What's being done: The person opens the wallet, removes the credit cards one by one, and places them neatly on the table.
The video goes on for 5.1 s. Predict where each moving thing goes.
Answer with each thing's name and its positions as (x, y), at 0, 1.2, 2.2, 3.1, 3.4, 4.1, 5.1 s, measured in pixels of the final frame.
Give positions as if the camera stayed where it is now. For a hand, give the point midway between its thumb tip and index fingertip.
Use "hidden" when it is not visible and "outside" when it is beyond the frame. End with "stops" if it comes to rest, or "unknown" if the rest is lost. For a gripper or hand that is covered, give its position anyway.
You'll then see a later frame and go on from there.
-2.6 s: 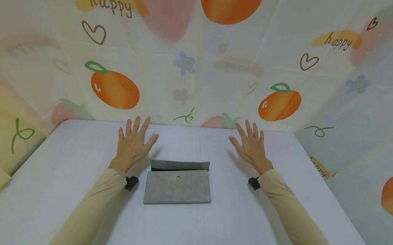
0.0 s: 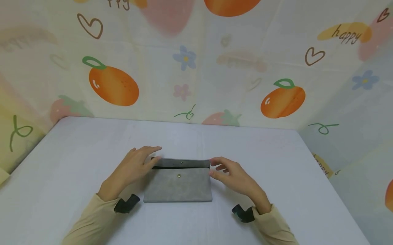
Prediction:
gray wallet: (179, 181) (178, 181) (177, 176) (177, 177) (177, 178) (177, 179) (178, 190)
left hand: (157, 153) (153, 162) (151, 156) (148, 158) (148, 159) (148, 166) (150, 170)
right hand: (206, 166) (203, 172) (203, 168) (204, 171) (205, 176) (207, 189) (206, 206)

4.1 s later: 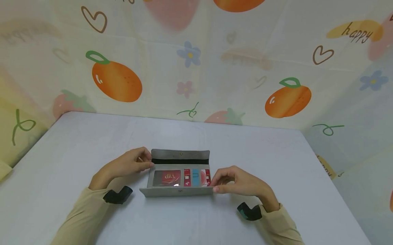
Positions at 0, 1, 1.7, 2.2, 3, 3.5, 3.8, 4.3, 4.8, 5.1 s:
gray wallet: (179, 178) (180, 188) stops
left hand: (150, 163) (152, 167) (152, 167) (157, 168) (161, 174) (158, 182) (156, 189) (153, 196) stops
right hand: (209, 188) (209, 205) (206, 187) (205, 179) (200, 176) (191, 175) (188, 176) (184, 177) stops

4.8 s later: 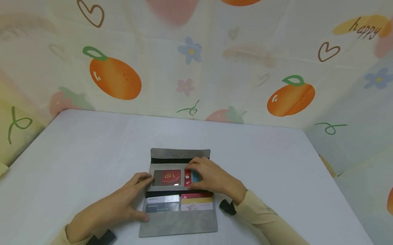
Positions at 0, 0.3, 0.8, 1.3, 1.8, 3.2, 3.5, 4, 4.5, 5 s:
red VIP card: (177, 178) (177, 178) (177, 178) (177, 178) (177, 178) (184, 178) (187, 178) (192, 177) (197, 177) (201, 177)
right hand: (183, 178) (183, 179) (183, 177) (183, 178) (183, 177) (187, 178) (190, 178) (196, 177) (201, 177) (205, 177)

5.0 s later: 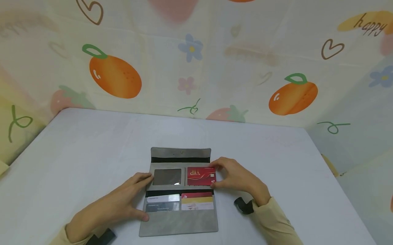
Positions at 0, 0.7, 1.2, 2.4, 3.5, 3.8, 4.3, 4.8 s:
red VIP card: (201, 176) (203, 175) (202, 176) (217, 163) (232, 154) (235, 151) (236, 145) (233, 141)
right hand: (206, 176) (206, 174) (206, 173) (220, 160) (235, 150) (238, 148) (238, 140) (236, 136)

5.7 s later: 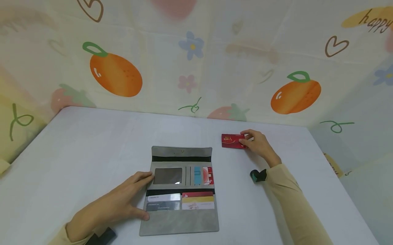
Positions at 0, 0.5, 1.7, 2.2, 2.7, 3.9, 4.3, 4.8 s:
right hand: (236, 137) (238, 137) (233, 141) (226, 145) (220, 150) (208, 160) (203, 164) (197, 170)

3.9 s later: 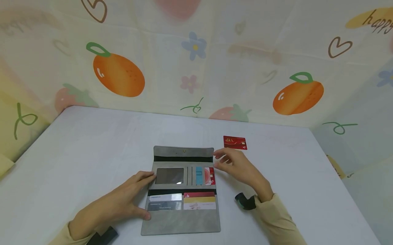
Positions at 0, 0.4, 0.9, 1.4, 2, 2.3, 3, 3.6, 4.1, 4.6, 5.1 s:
right hand: (210, 160) (204, 165) (199, 170) (195, 175) (195, 177) (194, 178) (196, 176) (195, 177) (196, 177) (198, 177) (199, 176)

